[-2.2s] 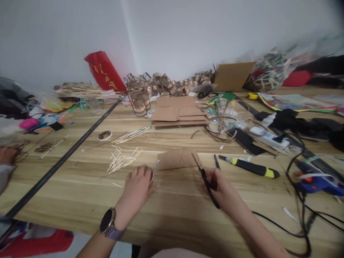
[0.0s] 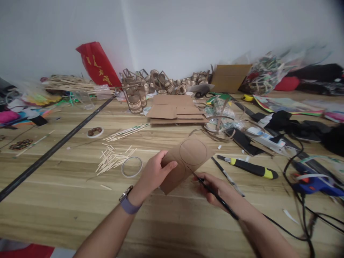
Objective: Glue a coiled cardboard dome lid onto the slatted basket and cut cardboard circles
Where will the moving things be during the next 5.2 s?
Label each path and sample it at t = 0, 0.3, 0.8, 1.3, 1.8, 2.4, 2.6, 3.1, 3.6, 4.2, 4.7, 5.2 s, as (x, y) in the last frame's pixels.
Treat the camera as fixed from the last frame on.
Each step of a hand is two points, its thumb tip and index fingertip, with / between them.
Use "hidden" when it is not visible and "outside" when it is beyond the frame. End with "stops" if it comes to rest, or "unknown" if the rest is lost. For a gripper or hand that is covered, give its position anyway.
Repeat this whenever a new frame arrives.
cardboard piece with drawn circle and white label: (184, 164) (184, 165) (183, 164) (186, 167) (188, 168) (188, 169) (188, 169) (188, 168) (182, 179) stops
left hand: (177, 161)/(174, 158) (175, 161)/(173, 154) (174, 161)/(170, 153) (177, 164)/(175, 156) (179, 166)/(175, 156) (179, 166)/(175, 155) (179, 166)/(175, 155) (179, 166)/(176, 156) (184, 176)/(182, 176) (188, 178)/(189, 176) (187, 177)/(186, 174) (187, 177)/(186, 177)
right hand: (199, 193)/(192, 182) (210, 195)/(191, 186) (199, 185)/(187, 182) (198, 186)/(191, 188) (200, 187)/(192, 188) (198, 185)/(196, 192) (198, 185)/(196, 193) (197, 185)/(197, 194) (198, 192)/(197, 201) (201, 194)/(196, 200) (199, 193)/(200, 204) (200, 192)/(198, 204)

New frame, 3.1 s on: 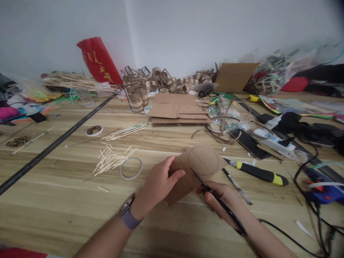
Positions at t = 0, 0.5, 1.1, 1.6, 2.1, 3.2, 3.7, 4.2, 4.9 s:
black scissors: (216, 199) (218, 204) (218, 203) (219, 203) (217, 203) (217, 203) (218, 205) stops
cardboard piece with drawn circle and white label: (191, 173) (185, 185) (185, 187) (186, 186) (184, 187) (185, 186) (185, 187) stops
left hand: (182, 170)/(178, 158) (187, 182)/(185, 181) (191, 184)/(192, 180) (191, 182)/(189, 178) (191, 183)/(189, 182) (190, 182)/(189, 181) (192, 184)/(192, 178) (192, 186)/(192, 179) (193, 186)/(194, 181)
right hand: (201, 192)/(201, 200) (202, 200)/(200, 208) (206, 203)/(199, 207) (204, 201)/(204, 212) (205, 200)/(201, 211) (202, 201)/(204, 211) (203, 205)/(199, 210) (203, 204)/(203, 212) (202, 203)/(207, 213)

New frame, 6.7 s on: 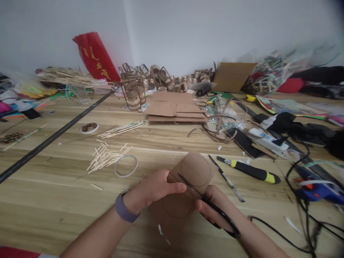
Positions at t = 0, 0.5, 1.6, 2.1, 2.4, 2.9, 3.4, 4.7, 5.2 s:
black scissors: (211, 205) hidden (211, 202) (211, 203) (211, 204) (212, 205) (211, 203) (213, 199) (212, 191)
cardboard piece with drawn circle and white label: (182, 193) (181, 194) (184, 188) (186, 185) (182, 189) (184, 193) (184, 197) (180, 195) (184, 203)
small cardboard square with drawn circle: hidden hidden hidden hidden hidden hidden hidden (213, 169) (201, 168)
left hand: (188, 189)/(189, 184) (189, 189)/(190, 185) (182, 169)/(177, 179) (180, 168)/(175, 177) (178, 167)/(173, 178) (181, 171)/(175, 182) (183, 173)/(177, 184) (184, 179)/(184, 187) (193, 191)/(187, 180)

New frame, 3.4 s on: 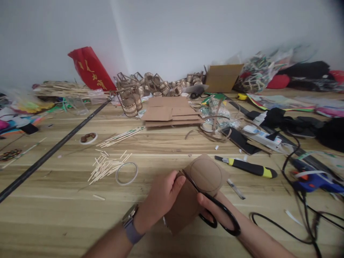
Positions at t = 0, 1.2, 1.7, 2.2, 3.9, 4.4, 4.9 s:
black scissors: (212, 203) (213, 198) (212, 190) (219, 184) (193, 194) stops
cardboard piece with drawn circle and white label: (186, 199) (182, 197) (186, 205) (186, 171) hidden hidden (167, 171)
small cardboard square with drawn circle: hidden (211, 169) (199, 169) stops
left hand: (183, 175)/(178, 187) (183, 181)/(185, 189) (193, 192)/(187, 182) (197, 189)/(197, 181) unknown
right hand: (196, 194)/(205, 213) (205, 186)/(215, 213) (192, 189)/(193, 181) (199, 175)/(199, 175) (191, 185)/(175, 189) (192, 182)/(179, 193) (192, 183)/(182, 196)

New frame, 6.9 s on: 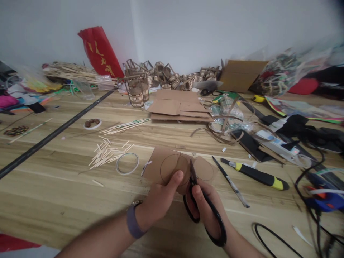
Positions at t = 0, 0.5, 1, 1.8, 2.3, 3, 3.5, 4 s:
black scissors: (199, 199) (198, 199) (199, 199) (198, 197) (199, 194) (200, 194) (200, 195) (198, 191)
left hand: (180, 170)/(181, 171) (181, 170)/(181, 169) (180, 169)/(180, 170) (175, 165)/(175, 161) (178, 167)/(178, 166) (178, 168)/(177, 165) (179, 168)/(179, 168) (179, 168)/(179, 170)
right hand: (193, 184)/(190, 200) (194, 185)/(188, 198) (193, 184)/(189, 198) (195, 186)/(184, 194) (200, 186)/(185, 191) (204, 186)/(186, 192) (205, 187)/(186, 191) (207, 187)/(185, 188)

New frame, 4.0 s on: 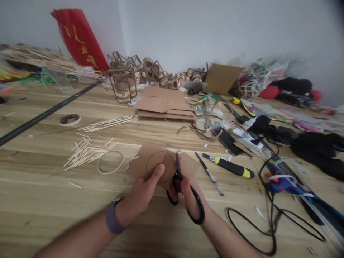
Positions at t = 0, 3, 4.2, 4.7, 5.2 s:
right hand: (188, 180)/(169, 184) (188, 182)/(172, 188) (191, 184)/(171, 188) (189, 182)/(173, 189) (188, 182)/(173, 190)

